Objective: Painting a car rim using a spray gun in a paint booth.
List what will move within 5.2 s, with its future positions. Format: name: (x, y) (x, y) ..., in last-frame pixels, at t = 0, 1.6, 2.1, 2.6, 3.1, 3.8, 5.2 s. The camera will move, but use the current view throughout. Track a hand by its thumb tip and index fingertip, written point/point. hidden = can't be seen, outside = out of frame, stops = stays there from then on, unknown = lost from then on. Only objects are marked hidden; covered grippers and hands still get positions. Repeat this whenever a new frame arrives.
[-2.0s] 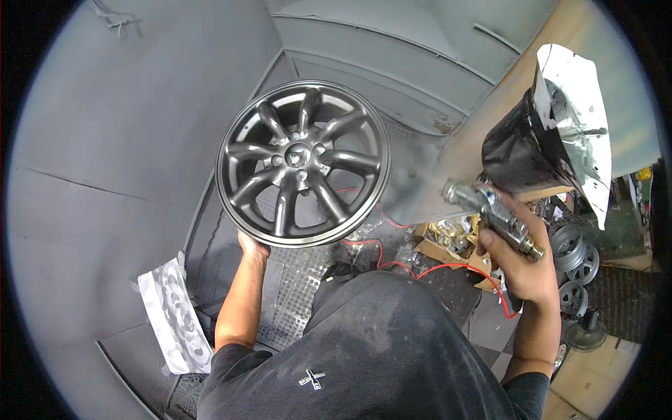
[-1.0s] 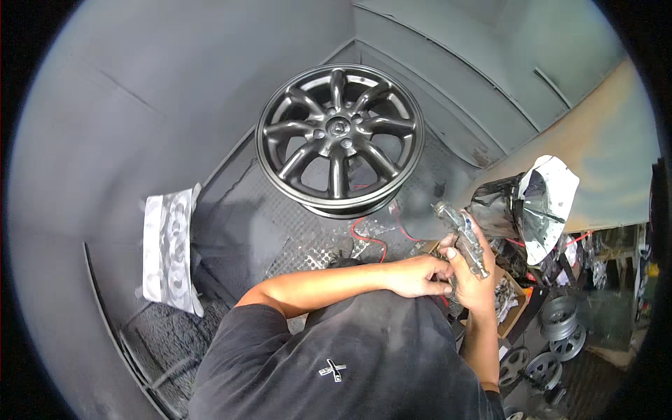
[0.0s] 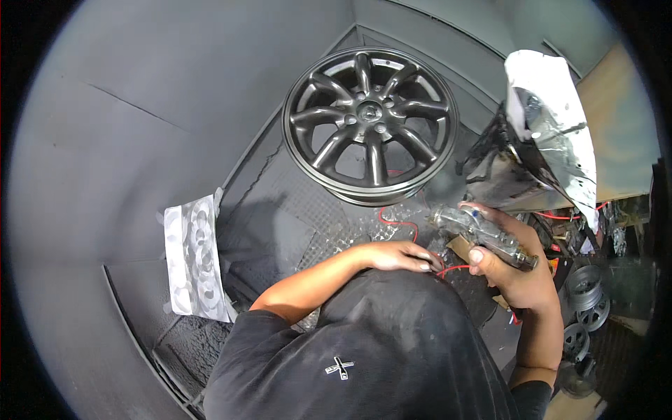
dark grey alloy car rim: (370, 114) (379, 113) (389, 113) (392, 111) (399, 111) (399, 111) (414, 123)
spray gun with paint cup and paper filter: (496, 210) (538, 224) (536, 245) (545, 250) (557, 242) (563, 250) (566, 273)
red air hose: (446, 270) (469, 286) stops
left hand: (427, 269)/(438, 267) (339, 196)/(340, 191) (372, 210)/(373, 204) (348, 195)/(351, 191) (381, 208)/(384, 202) (357, 195)/(361, 191) (388, 223)/(392, 216)
right hand: (475, 256)/(471, 216) (512, 266)/(522, 230) (507, 284)/(513, 244) (522, 292)/(523, 252) (533, 276)/(542, 242) (541, 285)/(547, 250) (542, 309)/(547, 278)

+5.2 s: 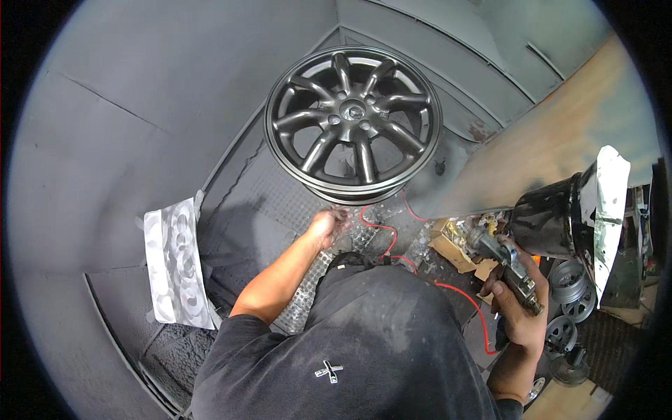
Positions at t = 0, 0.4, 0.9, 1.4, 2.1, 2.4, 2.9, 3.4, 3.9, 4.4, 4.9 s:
dark grey alloy car rim: (352, 113) (352, 113) (359, 116) (375, 119) (375, 119) (375, 119) (375, 119) (375, 120) (380, 122) (375, 122) (370, 129)
spray gun with paint cup and paper filter: (522, 244) (520, 248) (502, 266) (558, 238) (517, 211) (478, 156) (453, 105) (431, 94) (435, 91) (431, 89) (428, 92)
red air hose: (446, 286) (446, 286) (446, 286) (415, 256) (477, 286) (471, 255) (428, 195) stops
left hand: (342, 215)/(346, 209) (314, 197)/(316, 192) (359, 218)/(364, 213) (414, 274)/(419, 281) (493, 273)/(487, 273) (470, 248)/(481, 224) (314, 209)/(322, 209) (310, 161)/(317, 164) (358, 236)/(367, 232) (331, 194)/(336, 195) (348, 218)/(354, 219)
right hand: (491, 290)/(499, 253) (489, 285)/(498, 249) (485, 313)/(487, 270) (538, 267)/(546, 237) (498, 247)/(494, 211) (460, 196)/(460, 164) (436, 135)/(437, 117) (418, 118)/(419, 102) (425, 119)/(425, 104) (418, 118)/(417, 102) (417, 119)/(417, 103)

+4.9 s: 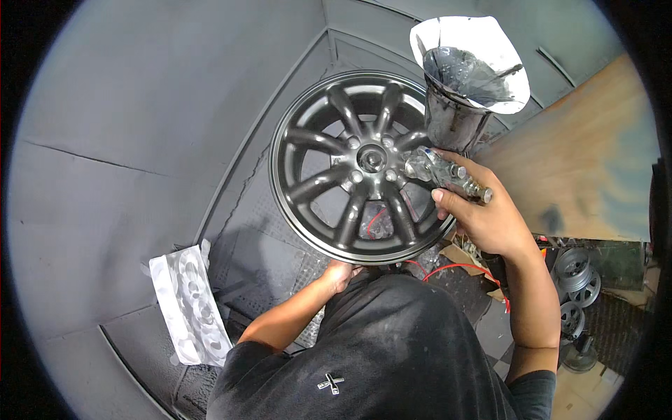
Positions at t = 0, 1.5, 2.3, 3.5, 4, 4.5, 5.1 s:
dark grey alloy car rim: (371, 160) (371, 157) (368, 154) (375, 156) (373, 157) (370, 152) (359, 148)
spray gun with paint cup and paper filter: (448, 154) (430, 172) (439, 133) (395, 113) (395, 111) (390, 124) (399, 136)
left hand: (359, 253)/(365, 252) (366, 251)/(374, 248) (348, 236)/(356, 236) (372, 269)/(375, 269) (332, 226)/(343, 230) (345, 254)/(350, 253) (368, 262)/(376, 260)
right hand: (439, 197)/(434, 165) (424, 218)/(421, 183) (430, 173)/(422, 145) (394, 159)/(380, 131) (392, 154)/(378, 132) (390, 167)/(381, 136) (402, 177)/(393, 150)

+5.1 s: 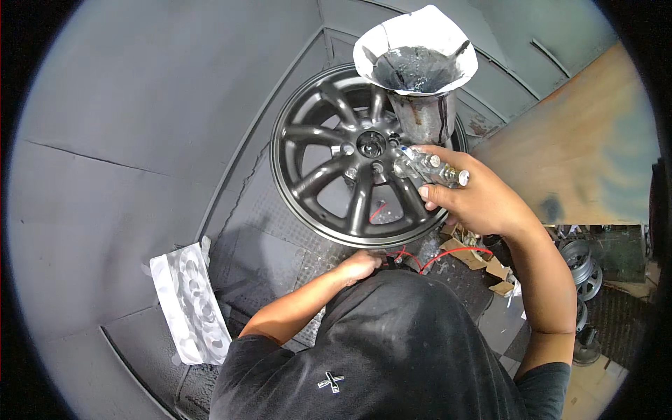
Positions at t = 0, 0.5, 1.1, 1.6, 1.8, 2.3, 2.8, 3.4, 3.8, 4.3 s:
dark grey alloy car rim: (371, 146) (364, 152) (371, 158) (375, 157) (378, 158) (384, 152) (378, 147) (369, 149) stops
spray gun with paint cup and paper filter: (425, 147) (438, 140) (432, 122) (437, 124) (434, 118) (413, 118) (417, 139) (432, 148) (433, 151) (444, 143)
left hand: (376, 262)/(383, 260) (315, 221)/(321, 219) (359, 261)/(367, 259) (350, 236)/(357, 236) (372, 267)/(377, 265) (344, 233)/(351, 228) (359, 259)/(364, 254) (367, 266)/(372, 262) (317, 220)/(325, 218) (366, 270)/(373, 262)
right hand: (428, 193)/(417, 160) (435, 182)/(425, 147) (424, 167)/(417, 132) (431, 166)/(422, 140) (426, 159)/(416, 131) (411, 167)/(395, 138) (422, 189)/(404, 156) (435, 194)/(424, 159) (432, 196)/(422, 158) (444, 186)/(436, 152)

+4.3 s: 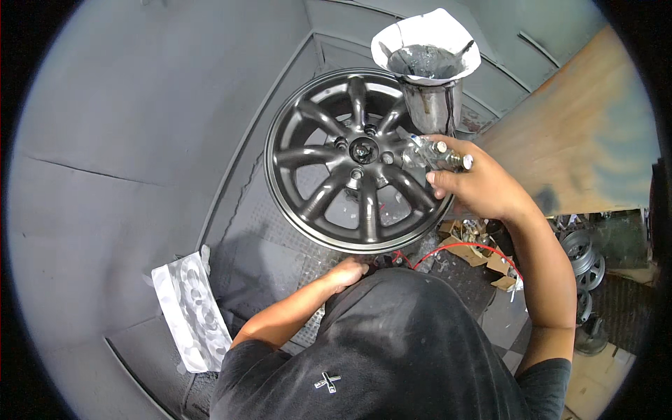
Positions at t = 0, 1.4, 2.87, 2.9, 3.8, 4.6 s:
dark grey alloy car rim: (363, 152) (362, 158) (392, 171) (392, 171) (365, 158) (355, 156)
spray gun with paint cup and paper filter: (433, 136) (374, 124) (549, 232) (552, 230) (435, 83) (417, 117)
red air hose: (441, 248) (441, 248) (533, 325) (532, 325) (444, 227) (444, 227)
left hand: (365, 270)/(372, 262) (358, 259)/(362, 250) (500, 307)/(500, 297) (494, 306)/(494, 297) (302, 211)/(308, 212) (317, 230)/(325, 230)
right hand: (435, 179)/(425, 146) (381, 173)/(367, 160) (530, 252)/(537, 223) (533, 250)/(539, 221) (416, 132)/(412, 97) (404, 172)/(405, 132)

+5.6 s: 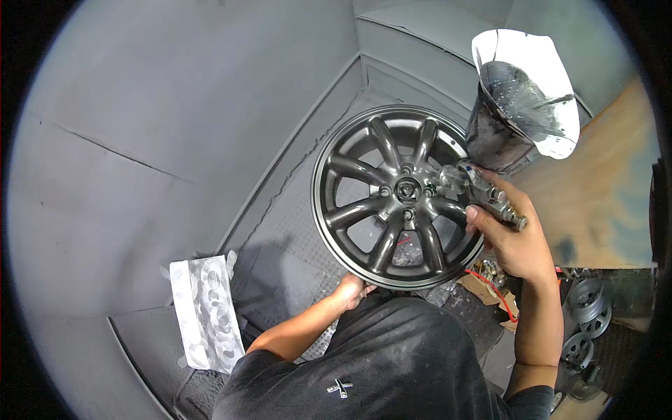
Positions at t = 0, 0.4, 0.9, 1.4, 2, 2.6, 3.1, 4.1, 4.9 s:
spray gun with paint cup and paper filter: (488, 173) (476, 204) (491, 173) (474, 179) (499, 168) (501, 171) (488, 177) (504, 172) (522, 172)
left hand: (367, 267)/(375, 265) (346, 244)/(353, 244) (362, 254)/(369, 255) (349, 248)/(354, 247) (365, 256)/(372, 256) (358, 259)/(365, 258) (355, 245)/(360, 244) (352, 242)/(359, 242) (355, 253)/(361, 252)
right hand: (469, 211)/(472, 184) (461, 251)/(453, 215) (471, 210)/(473, 180) (458, 218)/(458, 188) (483, 200)/(483, 171) (481, 203)/(486, 176) (469, 220)/(468, 187) (483, 209)/(489, 181) (502, 209)/(505, 176)

